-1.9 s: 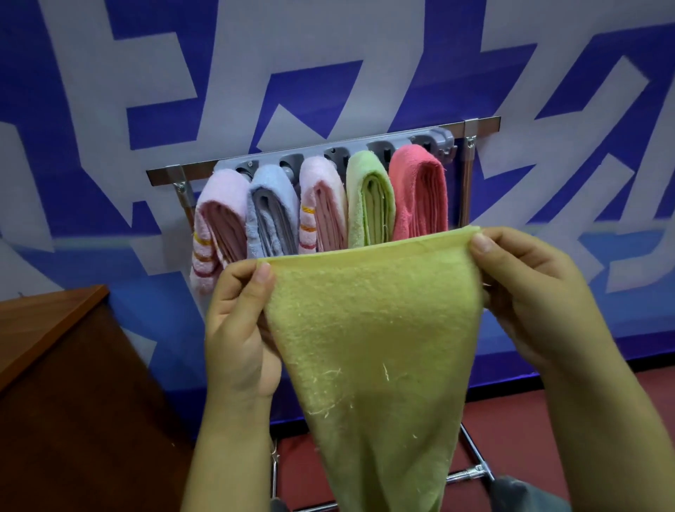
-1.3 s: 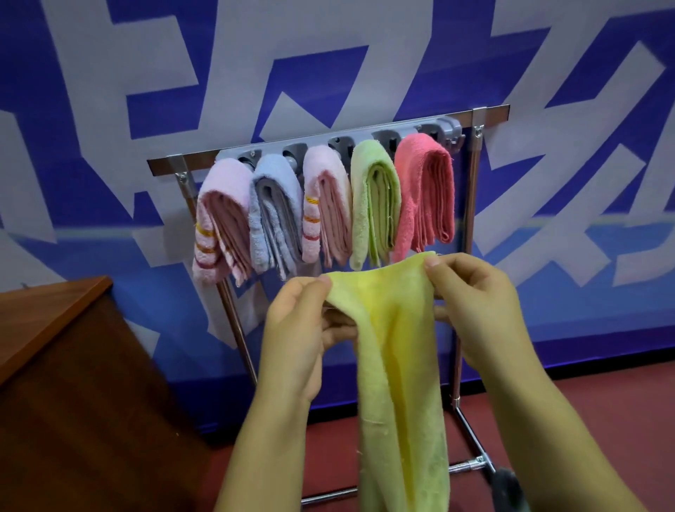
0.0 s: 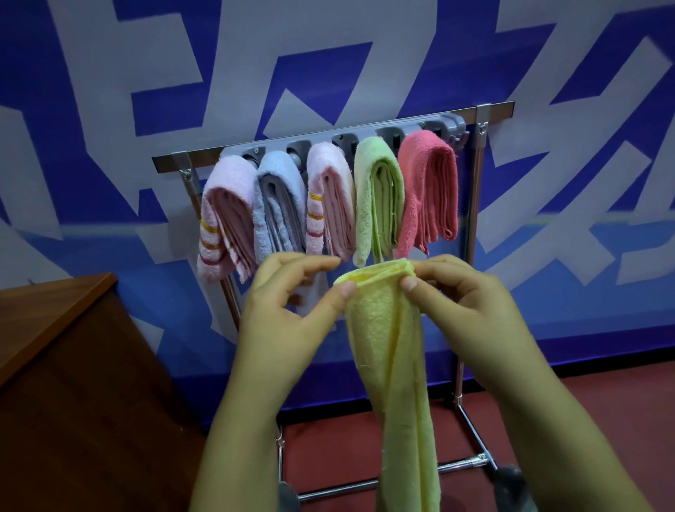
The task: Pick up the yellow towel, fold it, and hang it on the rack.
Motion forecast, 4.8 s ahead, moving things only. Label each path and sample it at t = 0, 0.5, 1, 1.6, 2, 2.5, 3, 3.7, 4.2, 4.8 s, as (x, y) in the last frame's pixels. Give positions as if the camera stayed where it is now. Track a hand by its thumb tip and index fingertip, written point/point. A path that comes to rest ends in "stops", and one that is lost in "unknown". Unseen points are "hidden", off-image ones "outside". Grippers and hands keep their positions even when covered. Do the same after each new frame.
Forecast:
yellow towel: (399, 391) (405, 381) (392, 380) (393, 375) (388, 364) (394, 343) (386, 338) (392, 341) (379, 341) (380, 410)
left hand: (356, 281)/(347, 262) (377, 290)/(361, 297) (356, 255)/(353, 215) (395, 228)/(402, 194) (381, 203)/(384, 168) (359, 166)/(362, 133) (364, 165)/(363, 135) (335, 160)/(333, 135) (332, 139)/(328, 113) (341, 243)/(335, 220)
right hand: (399, 281)/(388, 279) (415, 275)/(402, 272) (416, 266)/(399, 251) (405, 346)/(390, 337) (396, 366)/(408, 365) (419, 345)/(427, 347) (393, 368)/(393, 369) (414, 353)/(419, 361) (397, 363)/(366, 336) (391, 340)/(380, 331)

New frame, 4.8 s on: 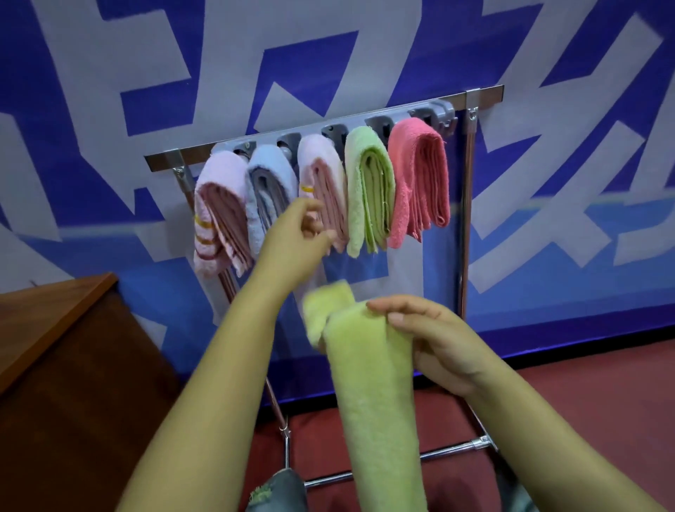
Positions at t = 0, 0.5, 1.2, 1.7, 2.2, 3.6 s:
yellow towel: (371, 391) (382, 371) (369, 371) (376, 367) (345, 350) (362, 356)
left hand: (331, 232)/(326, 210) (347, 330)/(344, 285) (372, 344)/(369, 307) (347, 283)/(354, 253) (328, 311)/(296, 237) (350, 280)/(316, 223)
right hand: (381, 324)/(369, 315) (396, 317)/(373, 286) (407, 285)/(382, 252) (396, 319)/(380, 270) (360, 299)/(360, 230) (390, 293)/(374, 260)

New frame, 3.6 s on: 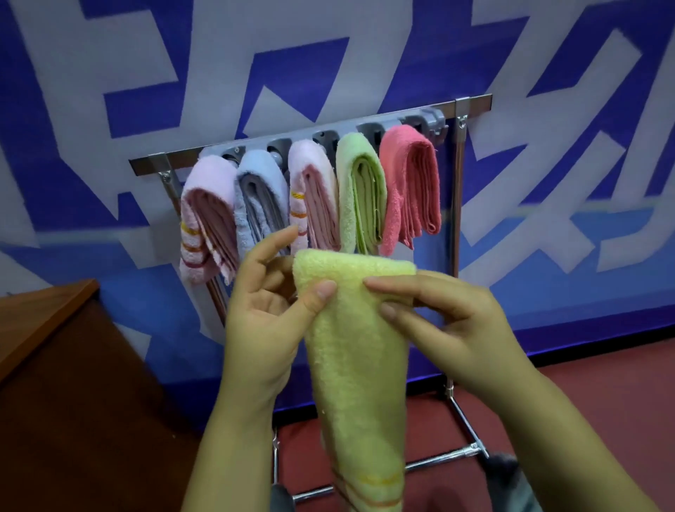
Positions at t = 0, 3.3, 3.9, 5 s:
yellow towel: (356, 369) (447, 109) (465, 173) (452, 172)
left hand: (344, 290)/(309, 231) (478, 142)/(467, 113) (463, 150)/(456, 119) (464, 151)/(448, 162)
right hand: (384, 303)/(368, 269) (458, 35)/(447, 21) (497, 156)/(492, 162) (479, 190)/(459, 212)

